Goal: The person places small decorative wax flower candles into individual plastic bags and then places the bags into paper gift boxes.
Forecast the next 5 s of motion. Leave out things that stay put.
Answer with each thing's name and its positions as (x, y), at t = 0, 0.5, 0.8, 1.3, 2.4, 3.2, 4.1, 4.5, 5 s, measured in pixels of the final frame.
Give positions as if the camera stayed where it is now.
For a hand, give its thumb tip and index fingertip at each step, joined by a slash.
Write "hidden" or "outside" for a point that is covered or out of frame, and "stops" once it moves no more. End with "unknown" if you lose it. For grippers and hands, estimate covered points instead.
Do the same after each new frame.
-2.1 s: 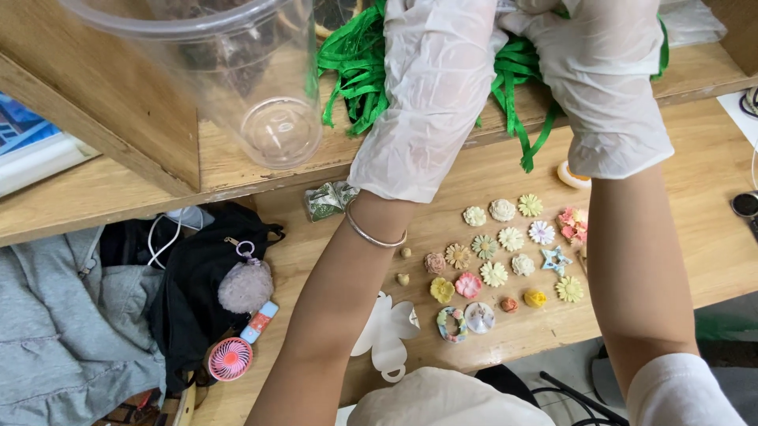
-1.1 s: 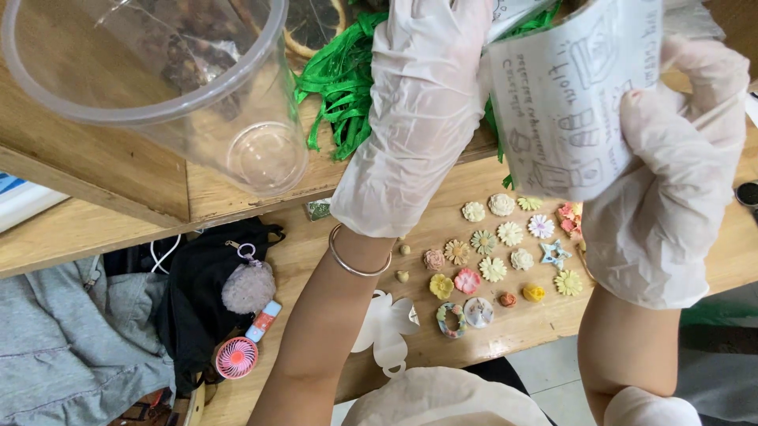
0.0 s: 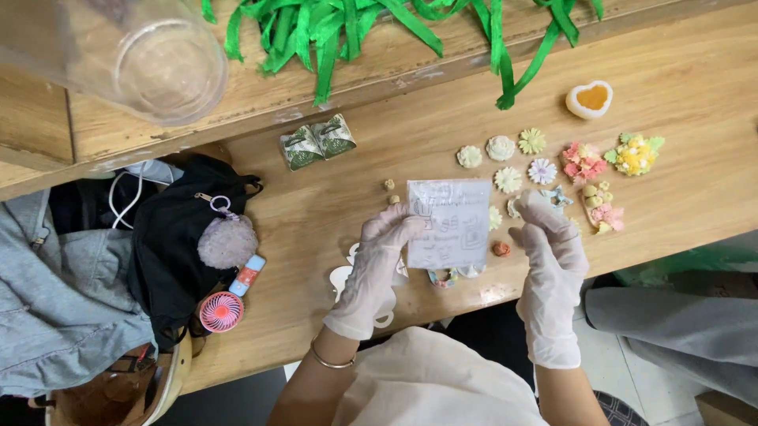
printed clear plastic bag: (449, 222) (449, 267) (441, 270) (442, 256) (516, 269) (444, 300) (448, 264) stops
tan daisy wax candle: (446, 198) (446, 198) (446, 198) (446, 198) (446, 198) (430, 208) (499, 178) (495, 180) (503, 175)
left hand: (422, 223)/(428, 215) (446, 254)/(429, 250) (432, 263)/(421, 252) (428, 232)/(429, 228) (557, 312)/(498, 212) (475, 321)/(421, 265) (470, 289)/(434, 230) stops
right hand: (531, 230)/(535, 208) (451, 249)/(451, 218) (461, 224)/(459, 232) (470, 239)/(467, 223) (541, 288)/(515, 294) (442, 222)/(418, 193) (505, 190)/(500, 156) (505, 177)/(493, 158) (531, 166)/(489, 152)

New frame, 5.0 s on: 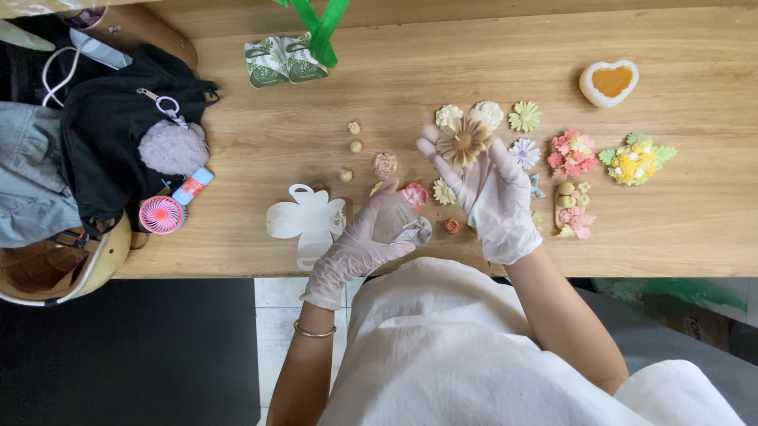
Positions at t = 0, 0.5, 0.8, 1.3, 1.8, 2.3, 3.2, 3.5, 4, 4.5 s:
printed clear plastic bag: (399, 220) (405, 222) (404, 215) (418, 206) (440, 211) (456, 211) (452, 227) (452, 204) (449, 194) (461, 191)
tan daisy wax candle: (463, 141) (460, 144) (460, 142) (438, 192) (447, 197) (456, 201) (455, 202) (462, 185) (436, 181) (449, 184)
left hand: (413, 247)/(396, 180) (417, 249)/(400, 183) (420, 246)/(399, 174) (432, 231)/(409, 152) (443, 241)/(436, 154) (461, 232)/(457, 150) (436, 212)/(433, 191) (422, 191)/(401, 171) (449, 196)/(444, 179) (458, 196)/(452, 171)
right hand: (497, 138)/(463, 112) (495, 139)/(448, 128) (494, 139)/(458, 128) (447, 212)/(440, 179) (460, 198)/(459, 174) (457, 193)/(462, 191) (472, 198)/(479, 194) (486, 188)/(494, 183) (489, 212)/(479, 202) (478, 205)/(491, 200)

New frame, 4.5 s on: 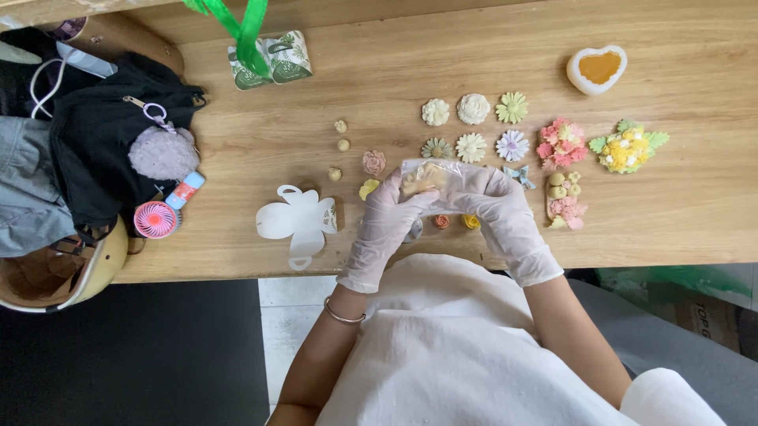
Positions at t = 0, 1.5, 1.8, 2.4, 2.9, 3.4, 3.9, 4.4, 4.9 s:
printed clear plastic bag: (438, 187) (433, 194) (432, 187) (428, 203) (397, 202) (328, 244) (287, 223) (315, 210) (307, 208)
tan daisy wax candle: (423, 181) (425, 206) (426, 194) (426, 216) (370, 223) (325, 229) (288, 233) (316, 215) (311, 210)
left hand: (435, 192)/(430, 168) (412, 177)/(419, 173) (408, 176)/(415, 170) (431, 249)/(439, 196) (396, 220)/(392, 194) (324, 247)/(301, 242) (287, 239)/(289, 237) (304, 252)/(309, 228) (307, 242)/(314, 220)
right hand: (454, 201)/(467, 195) (467, 181)/(498, 110) (463, 184)/(468, 144) (452, 181)/(446, 174) (428, 185)/(420, 187) (342, 221)/(333, 202) (293, 231)/(288, 217) (328, 202)/(332, 183) (308, 178)/(304, 146)

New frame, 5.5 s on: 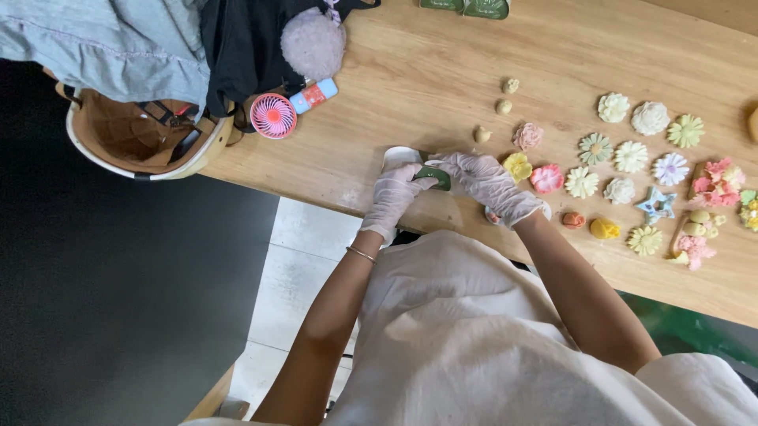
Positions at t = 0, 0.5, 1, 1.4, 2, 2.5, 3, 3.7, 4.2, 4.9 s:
green and white paper gift box: (420, 169) (427, 165) (428, 166) (440, 168) (448, 169) (445, 170) (441, 163) (517, 98) (538, 56) (543, 36)
left hand: (435, 181)/(425, 172) (435, 184)/(423, 163) (423, 170)/(414, 144) (435, 174)/(435, 154) (443, 172)/(441, 165) (442, 174)/(435, 165) (440, 171)/(435, 160) (435, 131)/(401, 99) (435, 35)/(455, 32) (464, 31)/(437, 7)
right hand: (444, 171)/(432, 161) (445, 168)/(433, 154) (446, 171)/(432, 153) (450, 169)/(440, 150) (457, 177)/(455, 160) (463, 183)/(471, 152) (442, 177)/(442, 159) (536, 77)/(545, 73) (557, 25)/(555, 18) (589, 69)/(597, 61)

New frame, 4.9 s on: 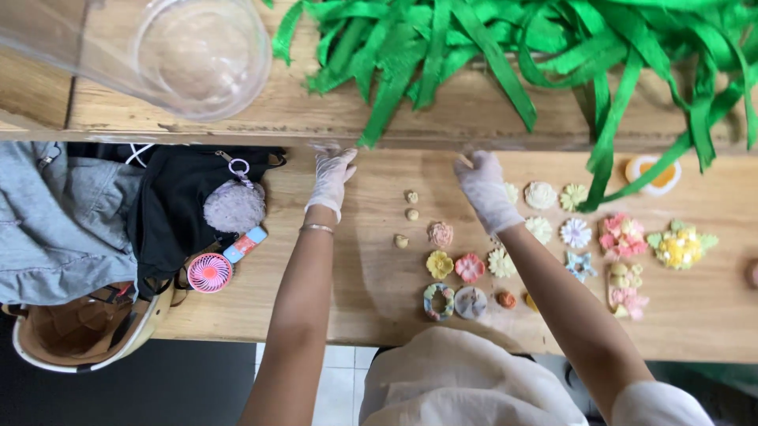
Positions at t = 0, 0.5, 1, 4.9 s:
left hand: (354, 152)/(329, 139) outside outside unknown
right hand: (456, 162)/(461, 153) (527, 227)/(523, 224) (559, 291)/(553, 286) outside/(749, 17)

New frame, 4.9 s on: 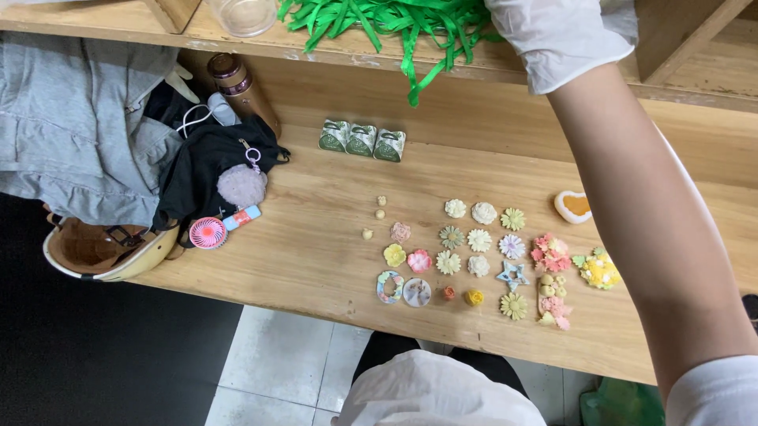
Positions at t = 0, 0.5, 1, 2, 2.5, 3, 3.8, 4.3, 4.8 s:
stack of printed plastic bags: hidden hidden outside outside outside (419, 199) (376, 265) (362, 268) (351, 269)
printed clear plastic bag: hidden hidden hidden hidden hidden hidden hidden (413, 269) (436, 271)

